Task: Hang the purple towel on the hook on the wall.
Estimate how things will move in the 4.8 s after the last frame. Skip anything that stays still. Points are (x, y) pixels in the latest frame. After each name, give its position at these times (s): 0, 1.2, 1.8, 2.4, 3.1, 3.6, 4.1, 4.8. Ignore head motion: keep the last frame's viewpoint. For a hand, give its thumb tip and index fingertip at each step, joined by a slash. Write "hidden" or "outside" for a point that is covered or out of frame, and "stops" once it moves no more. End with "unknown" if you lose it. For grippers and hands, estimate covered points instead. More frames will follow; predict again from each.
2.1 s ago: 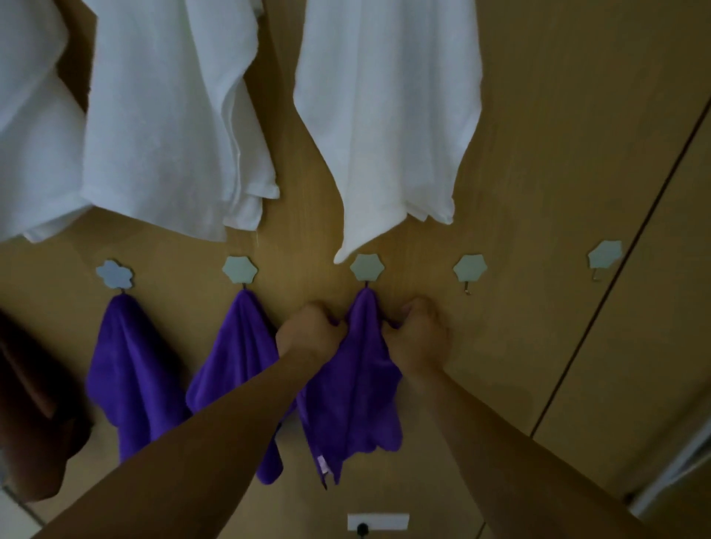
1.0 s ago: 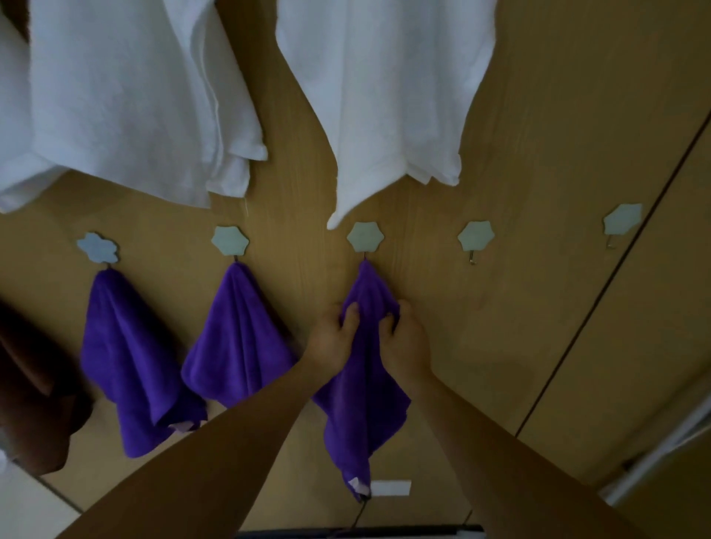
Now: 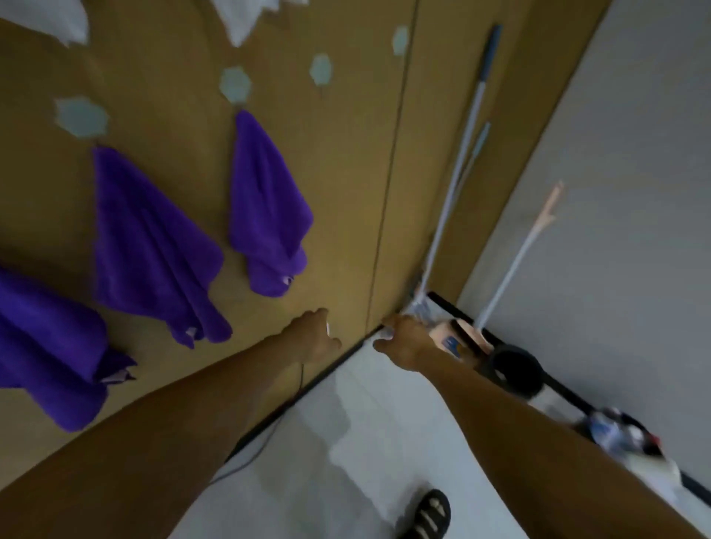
purple towel: hidden outside outside outside outside outside outside (575, 321)
left hand: (341, 343)/(323, 310) outside outside outside outside outside outside (583, 179)/(582, 198)
right hand: (375, 342)/(385, 323) outside outside outside outside unknown

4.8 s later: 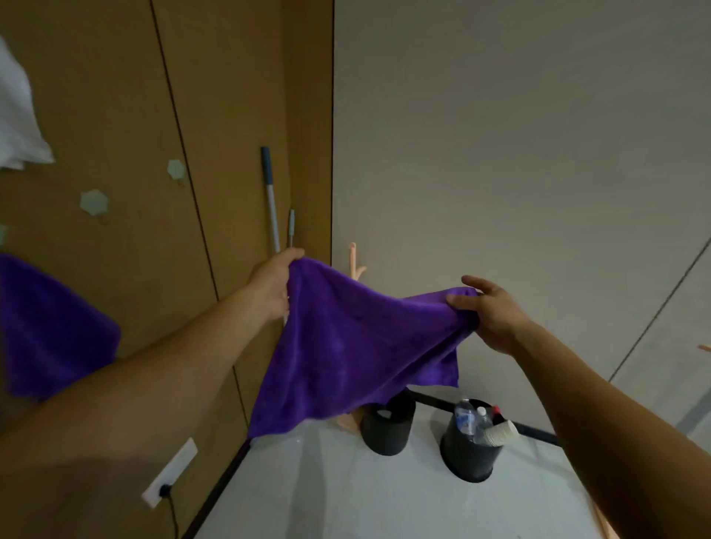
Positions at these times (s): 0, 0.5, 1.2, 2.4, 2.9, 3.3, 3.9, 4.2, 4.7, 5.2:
purple towel: (355, 345) (328, 323) (308, 317) (204, 306) (177, 299) (139, 254) (147, 290) (157, 283) (153, 288) (160, 287)
left hand: (307, 252)/(310, 264) (251, 237)/(259, 241) (183, 287)/(185, 274) (51, 267)/(64, 245) (116, 238)/(117, 251) (63, 206)/(67, 227) (104, 242)/(77, 247) (115, 233)/(99, 220) (115, 248)/(114, 236) (107, 255)/(110, 250)
right hand: (447, 299)/(455, 284) (394, 277)/(393, 278) (361, 235)/(361, 233) (227, 238)/(223, 227) (173, 216)/(182, 226) (123, 188)/(131, 195) (129, 240)/(130, 221) (125, 233)/(109, 224) (116, 247)/(113, 245) (125, 241)/(121, 263)

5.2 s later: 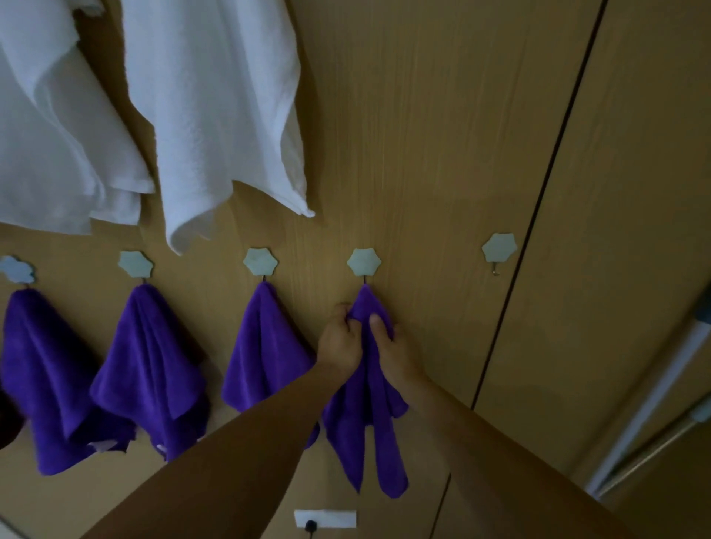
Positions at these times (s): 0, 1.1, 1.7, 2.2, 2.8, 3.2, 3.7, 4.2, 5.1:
purple towel: (367, 389) (352, 377) stops
left hand: (349, 318)/(359, 312) (347, 503)/(344, 465) unknown
right hand: (371, 313)/(365, 330) (385, 470)/(423, 474) unknown

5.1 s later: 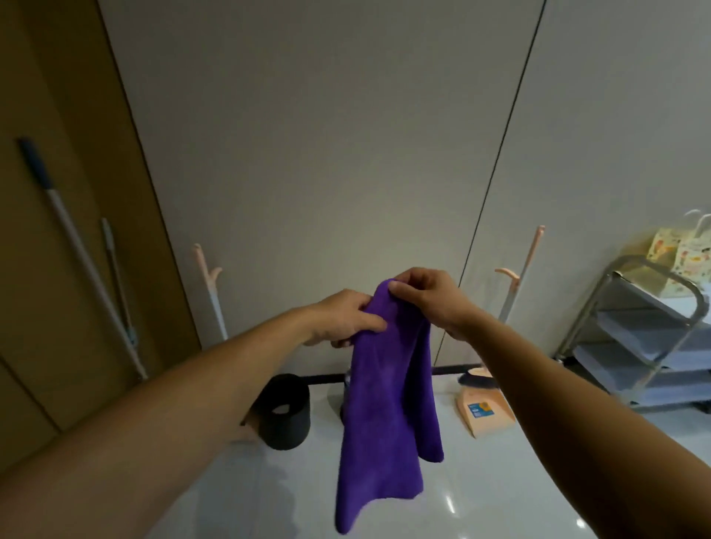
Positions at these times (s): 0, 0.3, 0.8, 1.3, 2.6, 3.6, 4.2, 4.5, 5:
purple towel: (387, 400) (292, 366) (244, 301) (231, 304) (76, 340) (106, 249) (128, 240) (99, 265) (50, 280)
left hand: (386, 327)/(382, 327) (311, 257)/(305, 270) (234, 207)/(244, 217) (136, 239)/(138, 242) outside (13, 296)/(23, 332) (127, 296)/(141, 311) (32, 303)/(41, 294) outside
right hand: (390, 285)/(389, 291) (323, 262)/(327, 274) (267, 290)/(267, 319) (288, 230)/(294, 246) (136, 224)/(128, 214) (104, 146)/(97, 138) (69, 129)/(58, 119) (89, 138)/(79, 130) (111, 177)/(102, 174)

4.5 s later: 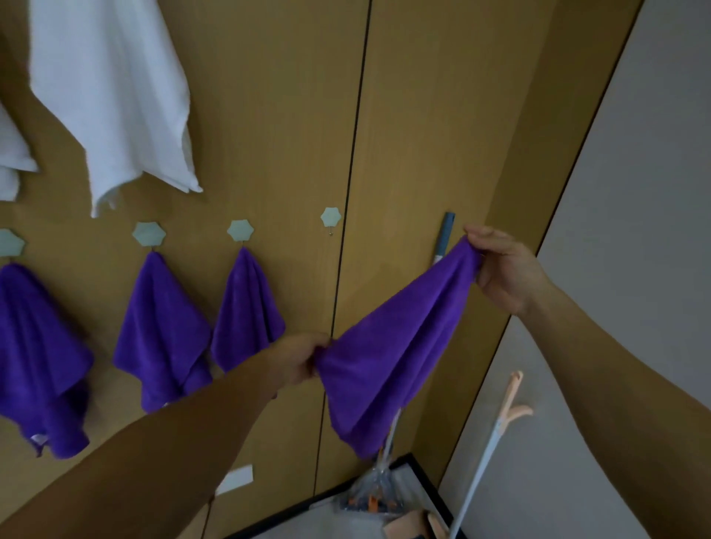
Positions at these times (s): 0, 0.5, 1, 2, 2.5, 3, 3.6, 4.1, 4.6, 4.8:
purple towel: (394, 350) (359, 338) (343, 347) (329, 302) (349, 275) (343, 268) (345, 289) (343, 289) (343, 294) (334, 290)
left hand: (332, 350)/(340, 347) (281, 280)/(280, 279) (255, 280)/(260, 265) (268, 236)/(269, 242) (321, 239)/(314, 230) (304, 231)/(301, 231) (324, 254)/(324, 233) (325, 268)/(327, 257) (325, 280)/(317, 272) (318, 313)/(301, 300)
right hand: (466, 237)/(462, 227) (468, 276)/(463, 269) (446, 280)/(446, 270) (402, 247)/(409, 244) (360, 249)/(358, 238) (345, 229)/(351, 235) (340, 257)/(334, 241) (340, 264)/(333, 253) (332, 283)/(329, 280) (333, 311)/(341, 302)

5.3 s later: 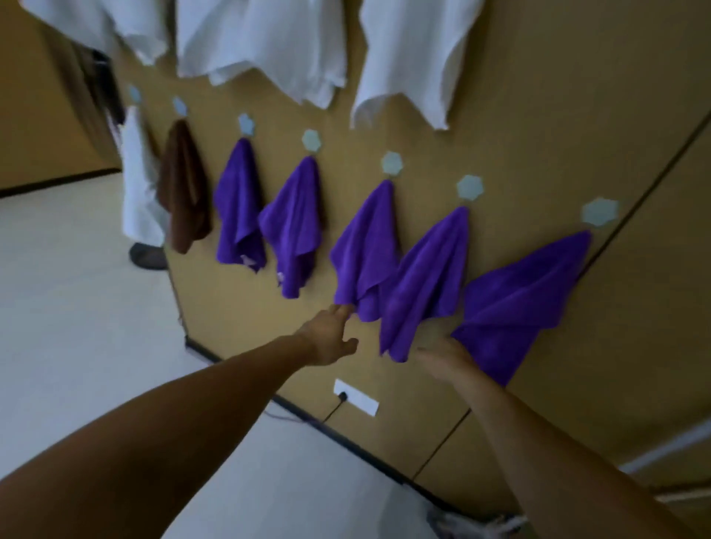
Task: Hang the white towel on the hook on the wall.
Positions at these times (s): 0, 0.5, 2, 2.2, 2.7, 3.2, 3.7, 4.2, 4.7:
left hand: (356, 341)/(350, 303) outside outside outside outside outside outside outside outside
right hand: (413, 352)/(424, 355) (41, 497)/(74, 447) outside outside outside outside outside outside (35, 338)/(57, 289)

